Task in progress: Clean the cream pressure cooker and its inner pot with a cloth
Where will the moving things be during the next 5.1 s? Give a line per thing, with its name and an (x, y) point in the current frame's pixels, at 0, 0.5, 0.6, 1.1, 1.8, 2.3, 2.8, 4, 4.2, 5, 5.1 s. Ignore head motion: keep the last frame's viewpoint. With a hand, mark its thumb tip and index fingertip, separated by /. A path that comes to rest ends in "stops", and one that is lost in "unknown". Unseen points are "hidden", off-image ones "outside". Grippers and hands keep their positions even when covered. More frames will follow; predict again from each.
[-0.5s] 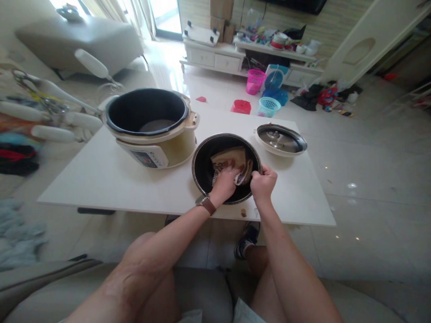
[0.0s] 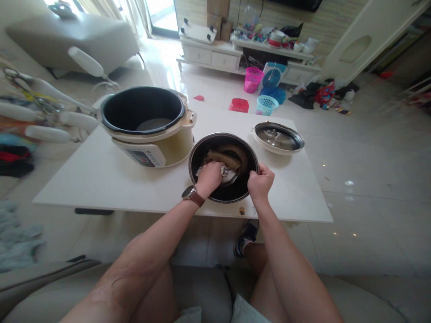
black and gold inner pot: (224, 167) (225, 166) (227, 166) (225, 167) (231, 171) (233, 166) (230, 169) (233, 168) (231, 169) (228, 165) (226, 166)
beige and brown cloth: (222, 167) (236, 178) (234, 180) (239, 176) (229, 181) (244, 178) (228, 180) (229, 179) stops
left hand: (216, 171)/(225, 166) (229, 185)/(240, 186) (224, 188)/(234, 189) (233, 183)/(244, 176) (223, 189)/(233, 189) (237, 188)/(250, 186) (225, 188)/(231, 191) (224, 186)/(231, 189) (223, 187)/(232, 188) (218, 184)/(224, 186) (218, 185)/(228, 186)
right hand: (253, 173)/(258, 178) (255, 171)/(258, 177) (256, 171)/(261, 177) (254, 172)/(259, 179) (260, 166)/(266, 174) (259, 167)/(263, 177) (261, 166)/(267, 172) (263, 168)/(267, 173) (262, 170)/(267, 175) (256, 169)/(262, 180) (255, 169)/(259, 180)

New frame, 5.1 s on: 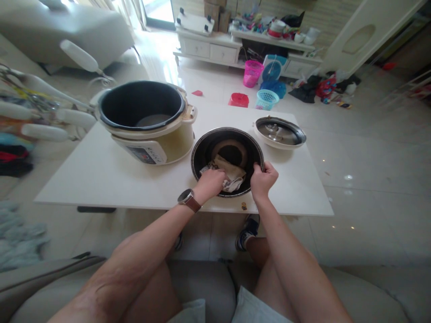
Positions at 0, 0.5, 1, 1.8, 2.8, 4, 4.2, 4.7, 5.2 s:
beige and brown cloth: (228, 174) (230, 176) (225, 174) (245, 170) (237, 172) (240, 170) (238, 175) (232, 177) (243, 173)
left hand: (220, 181)/(230, 182) (225, 185)/(235, 184) (222, 181)/(224, 184) (243, 180)/(251, 175) (232, 181)/(243, 179) (236, 180)/(246, 178) (230, 183)/(239, 186) (226, 183)/(230, 186) (239, 182)/(245, 180)
right hand: (257, 164)/(262, 175) (258, 165)/(263, 174) (258, 162)/(264, 164) (261, 162)/(267, 169) (256, 165)/(261, 174) (258, 162)/(263, 172) (257, 163)/(262, 172) (264, 160)/(270, 168) (261, 160)/(267, 170)

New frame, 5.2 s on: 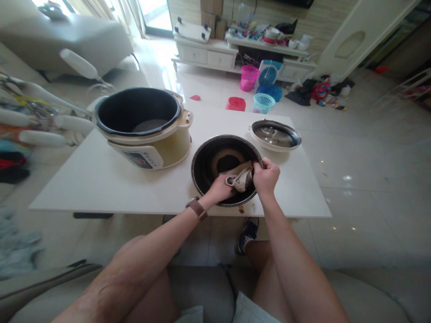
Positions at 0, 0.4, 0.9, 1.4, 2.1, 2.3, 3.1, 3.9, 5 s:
beige and brown cloth: (239, 176) (237, 181) (232, 183) (240, 175) (224, 181) (224, 181) (237, 176) (219, 153) (231, 180)
left hand: (235, 185)/(241, 183) (230, 189)/(239, 192) (223, 190)/(231, 193) (233, 185)/(241, 184) (218, 186)/(222, 188) (219, 187)/(222, 189) (229, 186)/(238, 188) (210, 161)/(216, 155) (223, 185)/(231, 186)
right hand: (257, 163)/(263, 173) (257, 164)/(262, 173) (260, 162)/(267, 170) (256, 163)/(262, 174) (254, 167)/(260, 170) (255, 165)/(261, 171) (253, 165)/(256, 172) stops

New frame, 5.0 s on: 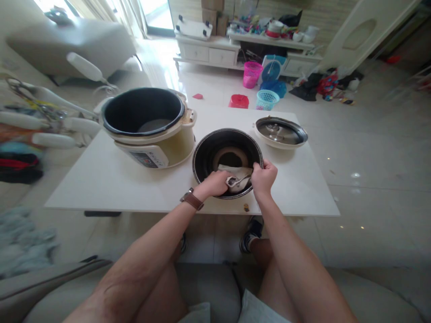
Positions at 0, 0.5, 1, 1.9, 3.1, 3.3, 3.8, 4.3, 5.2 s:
black and gold inner pot: (228, 163) (229, 163) (233, 165) (231, 164) (236, 165) (233, 167) (236, 172) (229, 169) (223, 164)
beige and brown cloth: (236, 178) (231, 179) (230, 176) (234, 178) (248, 181) (234, 180) (233, 180) (244, 171) (236, 168)
left hand: (227, 183)/(235, 184) (223, 186)/(231, 187) (227, 182)/(230, 185) (226, 186)/(234, 187) (237, 188)/(249, 191) (225, 187)/(232, 188) (227, 186)/(232, 189) (245, 181)/(252, 180) (230, 181)/(242, 176)
right hand: (256, 164)/(260, 171) (257, 163)/(263, 175) (263, 159)/(270, 164) (260, 163)/(263, 172) (265, 161)/(268, 169) (263, 163)/(267, 169) (264, 159)/(271, 167) (259, 162)/(264, 171) (252, 164)/(256, 176)

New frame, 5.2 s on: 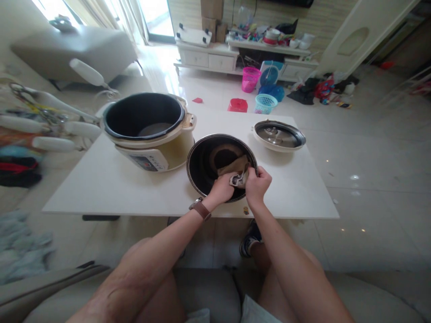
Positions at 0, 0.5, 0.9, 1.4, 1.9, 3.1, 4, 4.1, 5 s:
black and gold inner pot: (222, 168) (234, 171) (232, 171) (231, 169) (232, 172) (236, 171) (233, 174) (234, 176) (226, 171)
beige and brown cloth: (236, 171) (234, 182) (243, 182) (235, 184) (232, 183) (234, 182) (233, 186) (233, 185) (240, 176)
left hand: (230, 184)/(242, 179) (227, 189)/(232, 190) (230, 188)/(242, 184) (224, 191)/(233, 192) (224, 189)/(231, 190) (226, 191)/(235, 190) (225, 194)/(233, 193) unknown
right hand: (251, 167)/(255, 179) (262, 161)/(269, 171) (261, 163)/(270, 174) (261, 164)/(268, 175) (261, 162)/(267, 172) (263, 162)/(269, 173) (262, 165)/(270, 172) (263, 165)/(271, 171) (255, 164)/(261, 175)

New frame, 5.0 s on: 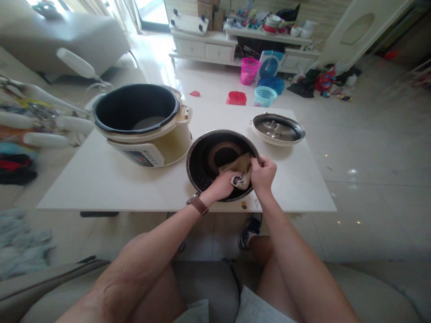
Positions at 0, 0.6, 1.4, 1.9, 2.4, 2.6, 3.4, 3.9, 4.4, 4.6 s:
black and gold inner pot: (224, 165) (224, 164) (224, 164) (225, 162) (226, 158) (225, 157) (224, 156) (227, 158) (236, 164) (237, 164)
beige and brown cloth: (238, 170) (236, 175) (236, 174) (235, 168) (232, 153) (232, 151) (216, 138) (154, 125) (225, 146) (226, 148)
left hand: (236, 181)/(244, 182) (227, 185)/(238, 183) (226, 184)/(238, 183) (224, 176)/(234, 175) (221, 164)/(230, 155) (222, 162)/(230, 154) (211, 147)/(213, 142) (171, 136)/(154, 127) (219, 168)/(229, 151) (218, 165)/(222, 145)
right hand: (253, 158)/(260, 169) (254, 159)/(258, 169) (254, 160)/(257, 170) (254, 162)/(252, 163) (255, 162)/(258, 161) (243, 164)/(245, 167) (228, 181)/(229, 188) (243, 160)/(247, 165) (255, 149)/(260, 164) (256, 147)/(261, 165)

